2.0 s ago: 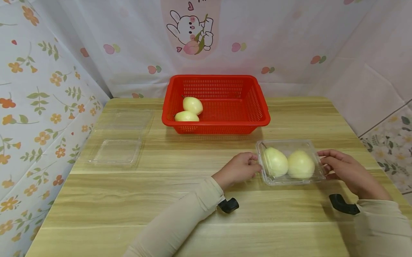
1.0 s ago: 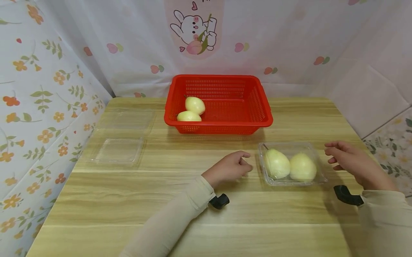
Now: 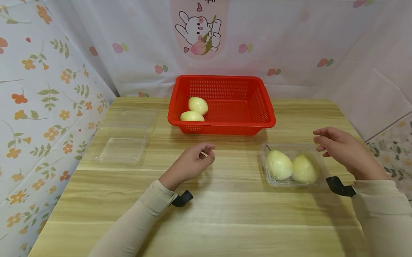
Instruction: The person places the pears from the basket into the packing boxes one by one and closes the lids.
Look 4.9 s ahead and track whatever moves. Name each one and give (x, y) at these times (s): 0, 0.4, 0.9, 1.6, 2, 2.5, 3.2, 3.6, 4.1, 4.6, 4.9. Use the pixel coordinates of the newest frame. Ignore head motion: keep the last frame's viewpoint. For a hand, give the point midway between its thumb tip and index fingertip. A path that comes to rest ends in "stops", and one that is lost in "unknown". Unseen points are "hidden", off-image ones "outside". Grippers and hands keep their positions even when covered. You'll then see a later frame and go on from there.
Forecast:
left hand: (217, 154) (216, 157) (217, 164) (219, 169) (214, 165) (206, 160) (203, 158) (202, 157) (199, 155) (190, 153) (179, 149)
right hand: (317, 134) (306, 131) (293, 127) (284, 117) (279, 110) (275, 105) (272, 104) (272, 102) (269, 105) stops

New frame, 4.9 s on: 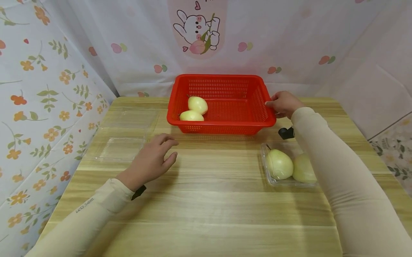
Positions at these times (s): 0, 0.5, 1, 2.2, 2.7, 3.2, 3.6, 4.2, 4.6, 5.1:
clear plastic clamshell box: (126, 136) (126, 136) (126, 136) (124, 137) (125, 137) (126, 137) (128, 138) (131, 142) (134, 149) (138, 155)
left hand: (178, 149) (149, 141) (119, 136) (94, 137) (95, 141) (97, 146) (98, 148) (102, 154) (103, 159) (107, 164)

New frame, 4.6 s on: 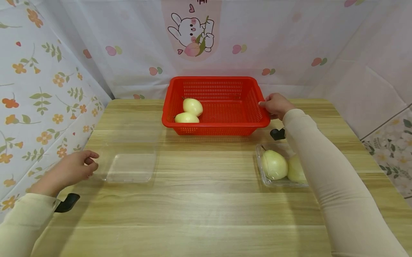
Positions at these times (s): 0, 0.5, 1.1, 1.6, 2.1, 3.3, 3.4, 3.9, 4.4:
clear plastic clamshell box: (129, 151) (134, 157) (137, 163) (140, 167) (139, 170) (143, 173) (142, 174) (145, 180) (156, 183)
left hand: (98, 162) (102, 167) (106, 171) (108, 177) (108, 171) (115, 173) (115, 173) (117, 177) (131, 179)

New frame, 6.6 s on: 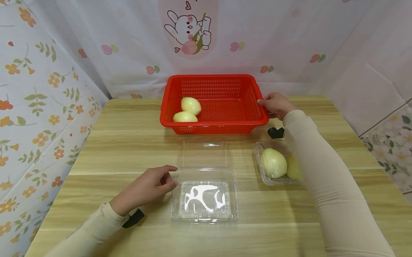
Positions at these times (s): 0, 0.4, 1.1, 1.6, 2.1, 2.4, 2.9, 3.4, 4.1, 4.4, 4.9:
left hand: (179, 178) (178, 172) (179, 140) (187, 122) (196, 115) (198, 111) (200, 102) (197, 96) (197, 94) (195, 99) (196, 103)

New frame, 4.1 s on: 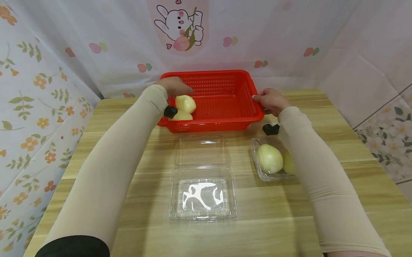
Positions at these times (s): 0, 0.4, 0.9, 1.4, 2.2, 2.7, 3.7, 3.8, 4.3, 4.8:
left hand: (191, 91) (189, 96) (190, 101) (187, 104) (188, 111) (189, 113) (188, 117) (189, 116) (189, 117) (190, 114)

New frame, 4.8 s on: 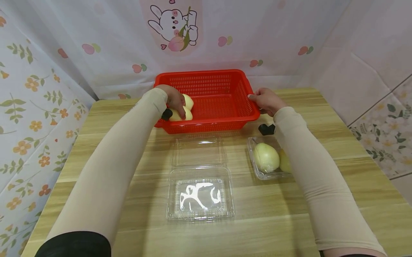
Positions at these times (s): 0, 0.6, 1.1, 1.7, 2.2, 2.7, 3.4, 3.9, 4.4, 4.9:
pale yellow pear: (180, 115) (181, 115) (182, 114) (183, 108) (181, 108) (182, 108) (182, 107) (185, 111) (184, 125) (184, 136)
left hand: (186, 114) (188, 115) (188, 111) (188, 105) (185, 106) (186, 105) (187, 103) (189, 108) (189, 123) (189, 135)

